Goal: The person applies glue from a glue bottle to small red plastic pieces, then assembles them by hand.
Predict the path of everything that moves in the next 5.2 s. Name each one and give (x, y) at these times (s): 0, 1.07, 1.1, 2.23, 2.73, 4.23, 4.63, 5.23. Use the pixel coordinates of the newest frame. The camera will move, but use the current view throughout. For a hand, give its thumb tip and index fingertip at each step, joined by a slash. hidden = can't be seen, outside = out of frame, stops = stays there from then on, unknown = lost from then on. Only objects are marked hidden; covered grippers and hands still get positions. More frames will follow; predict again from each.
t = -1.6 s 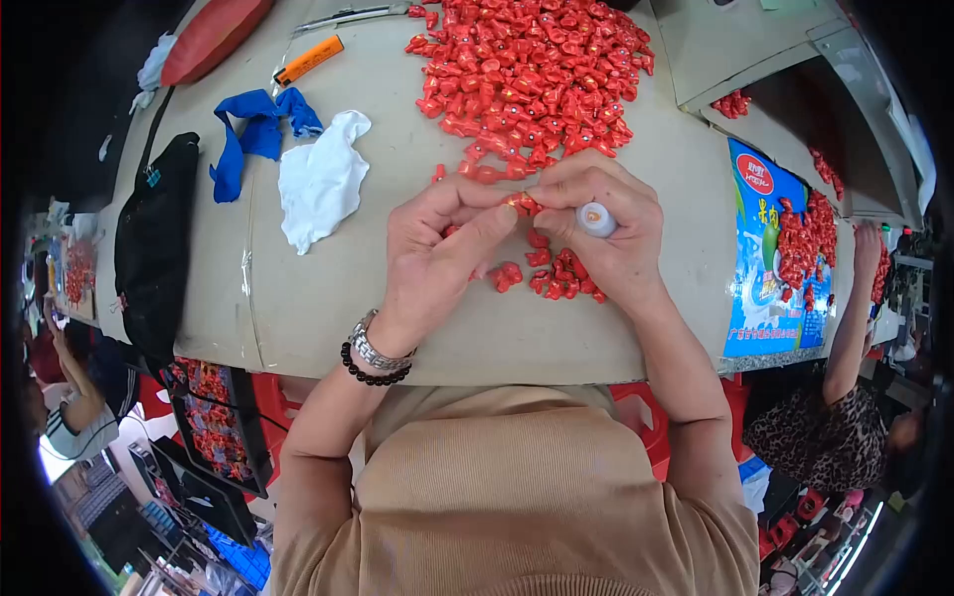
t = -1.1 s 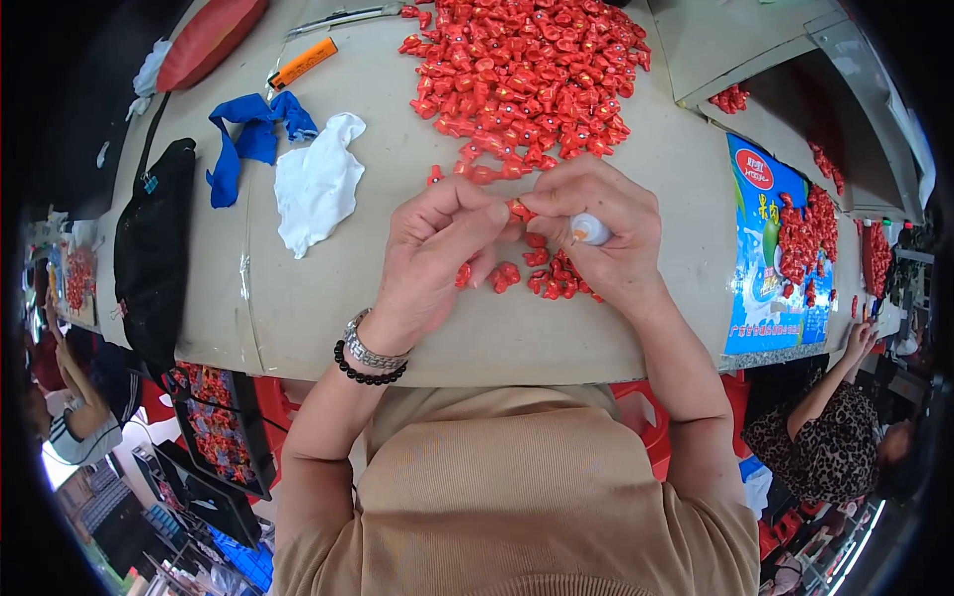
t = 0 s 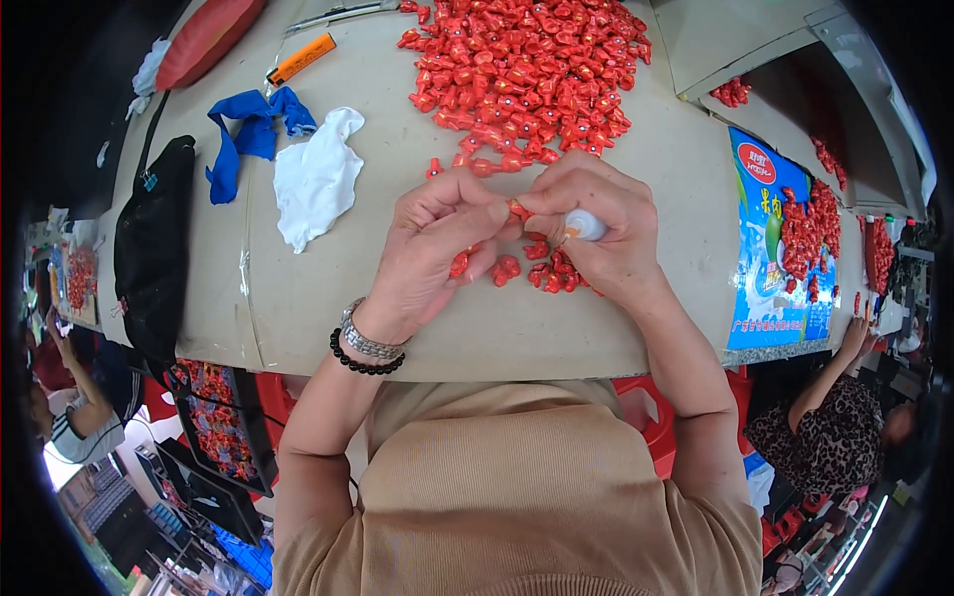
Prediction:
white glue bottle with orange tip: (583, 225) (749, 185) (755, 189) (592, 185) (577, 188) (583, 184) stops
red plastic assembled piece: (516, 210) (703, 177) (710, 182) (734, 197) stops
bunch of small red plastic pieces: hidden (460, 238) (459, 238) (452, 241) (456, 241) (451, 241) (447, 244) (441, 245)
rounded red plastic piece: hidden (470, 195) (467, 195) (473, 177) (473, 177) (477, 176) (475, 176) (467, 176)
right hand: (524, 223)/(530, 204) (710, 173)/(711, 171) (719, 180)/(721, 177) (588, 205)/(615, 168) (597, 204)/(593, 178) (602, 201)/(596, 171) (594, 202)/(599, 173) (578, 206)/(603, 172)

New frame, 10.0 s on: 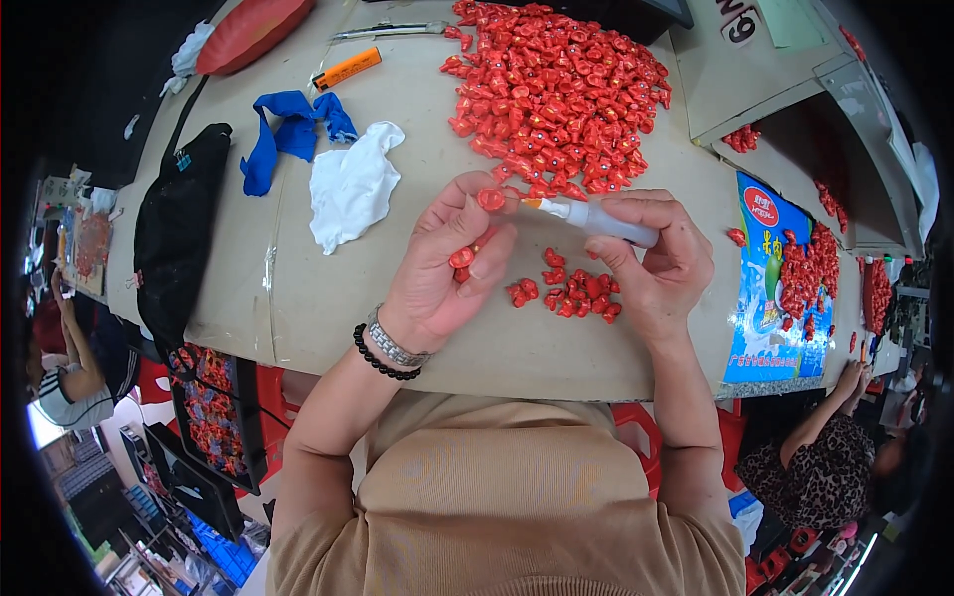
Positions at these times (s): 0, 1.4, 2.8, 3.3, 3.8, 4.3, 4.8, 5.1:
white glue bottle with orange tip: (598, 221) (665, 184) (610, 241) (619, 242) (649, 187) (640, 201) (632, 222) (627, 216)
bunch of small red plastic pieces: (465, 259) (461, 255) (445, 242) (447, 243) (448, 243) (452, 242) (467, 255) (472, 252)
rounded red plastic piece: (492, 200) (484, 195) (464, 184) (466, 185) (469, 187) (471, 188) (493, 203) (502, 198)
small red plastic piece: hidden hidden (599, 224) (599, 228) (584, 171) (579, 178) (566, 198) (562, 196)
left hand: (471, 200)/(485, 193) (467, 199)/(481, 182) (446, 191)/(457, 176) unknown
right hand: (589, 240)/(612, 207) (636, 207)/(646, 153) (614, 241)/(607, 224) (622, 243)/(614, 227) (593, 181)/(601, 166) (587, 186)/(593, 177) (576, 208)/(581, 195) (571, 205)/(575, 193)

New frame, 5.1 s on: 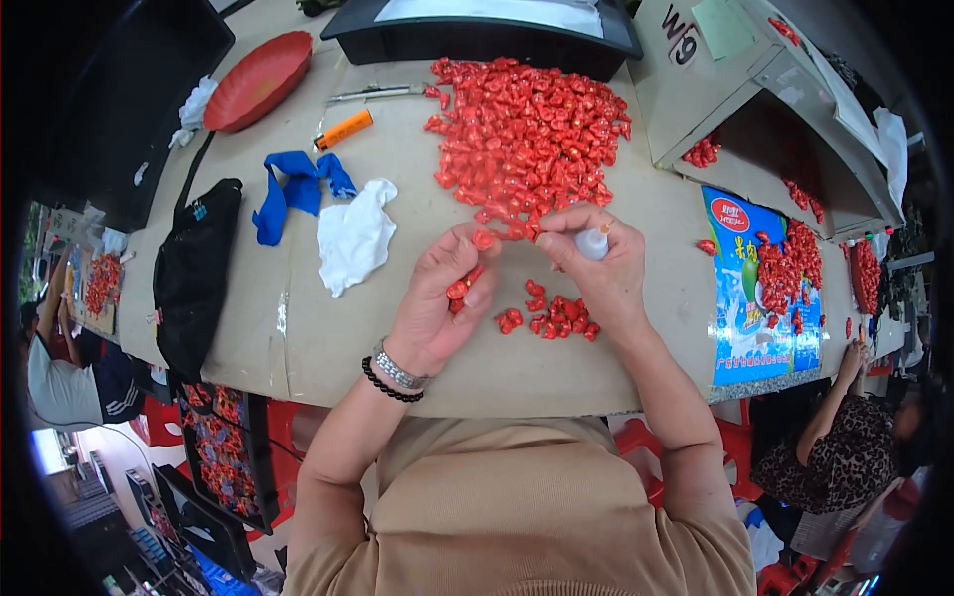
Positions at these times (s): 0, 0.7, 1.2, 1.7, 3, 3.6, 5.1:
white glue bottle with orange tip: (592, 243) (580, 265) (586, 262) (581, 268) (564, 283) (566, 279) (573, 273)
bunch of small red plastic pieces: (461, 288) (476, 303) (474, 296) (481, 300) (483, 304) (488, 304) (478, 302)
rounded red plastic piece: (483, 240) (504, 251) (497, 245) (497, 250) (500, 258) (506, 261) (506, 251)
small red plastic piece: (534, 232) (522, 249) (526, 244) (523, 249) (513, 258) (518, 260) (522, 250)
left hand: (464, 241)/(481, 236) (485, 248)/(497, 251) (476, 242)/(492, 238) (471, 235)/(499, 256) (480, 239)/(500, 270) (489, 244)/(499, 269) (493, 248)/(499, 252)
right hand: (542, 240)/(545, 228) (531, 258)/(540, 242) (536, 253)/(545, 238) (533, 257)/(542, 242) (527, 264)/(533, 254) (532, 264)/(538, 256) (542, 257)/(548, 251)

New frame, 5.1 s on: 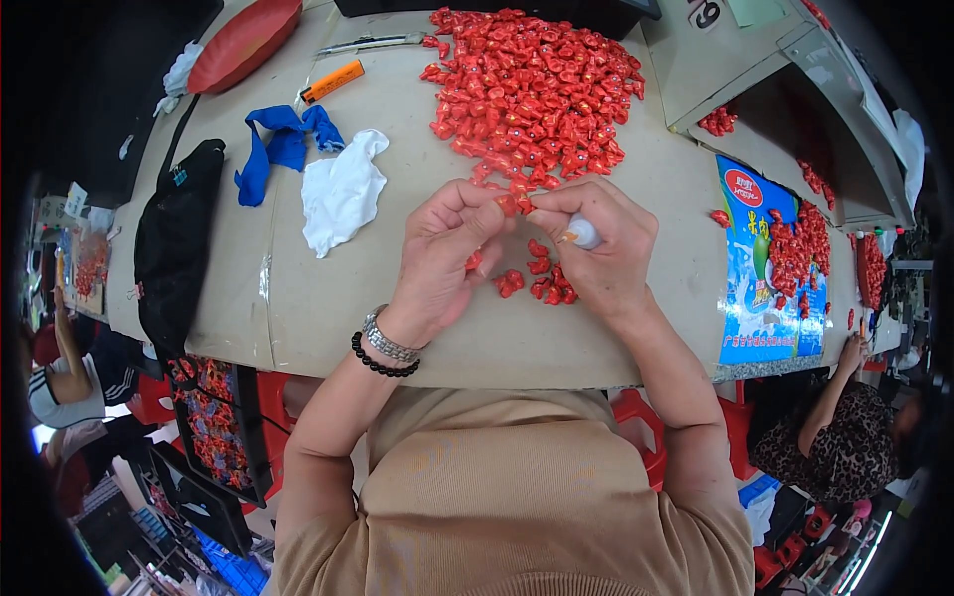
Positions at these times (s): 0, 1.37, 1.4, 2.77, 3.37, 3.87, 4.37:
white glue bottle with orange tip: (581, 232) (566, 242) (561, 245) (581, 221) (572, 222) (559, 248) (557, 240)
rounded red plastic piece: (507, 206) (507, 213) (507, 213) (508, 208) (508, 211) (504, 231) (502, 220)
small red plastic piece: (525, 204) (519, 212) (519, 213) (520, 208) (518, 211) (512, 233) (510, 223)
left hand: (492, 201)/(499, 206) (496, 207)/(490, 221) (496, 208)/(490, 221) (493, 205)/(496, 217) (498, 209)/(497, 219) (495, 226)/(494, 236) (495, 215)/(496, 224)
right hand: (546, 214)/(554, 206) (534, 223)/(545, 217) (534, 223)/(545, 217) (535, 214)/(543, 206) (525, 223)/(539, 211) (529, 245)/(536, 236) (522, 227)/(535, 227)

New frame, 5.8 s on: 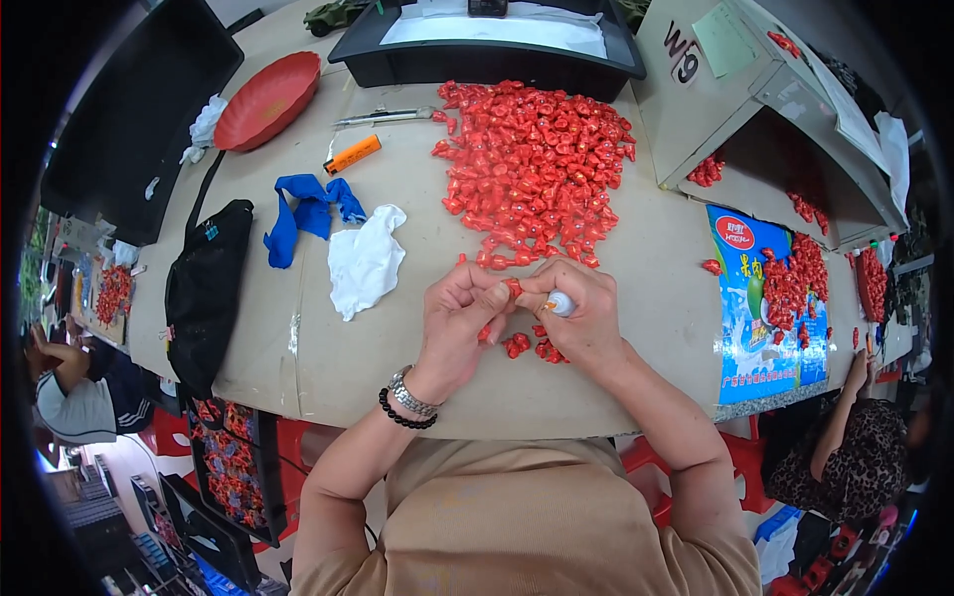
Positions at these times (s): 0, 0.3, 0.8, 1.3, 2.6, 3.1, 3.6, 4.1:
white glue bottle with orange tip: (559, 302) (559, 304) (564, 301) (567, 294) (598, 281) (575, 297) (583, 283) (579, 293)
bunch of small red plastic pieces: (484, 332) (484, 335) (486, 334) (487, 327) (518, 318) (481, 324) (472, 310) (471, 313)
left hand: (503, 284)/(505, 290) (503, 287)/(505, 292) (504, 284)/(506, 289) (504, 277)/(505, 284) (528, 279)/(523, 290) (493, 276)/(505, 278) (517, 299)/(514, 284) (511, 305)/(513, 293)
right hand: (532, 300)/(532, 294) (529, 302)/(533, 296) (532, 300)/(533, 290) (525, 290)/(534, 282) (553, 277)/(563, 277) (534, 280)/(536, 273) (533, 295)/(534, 277) (519, 307)/(533, 288)

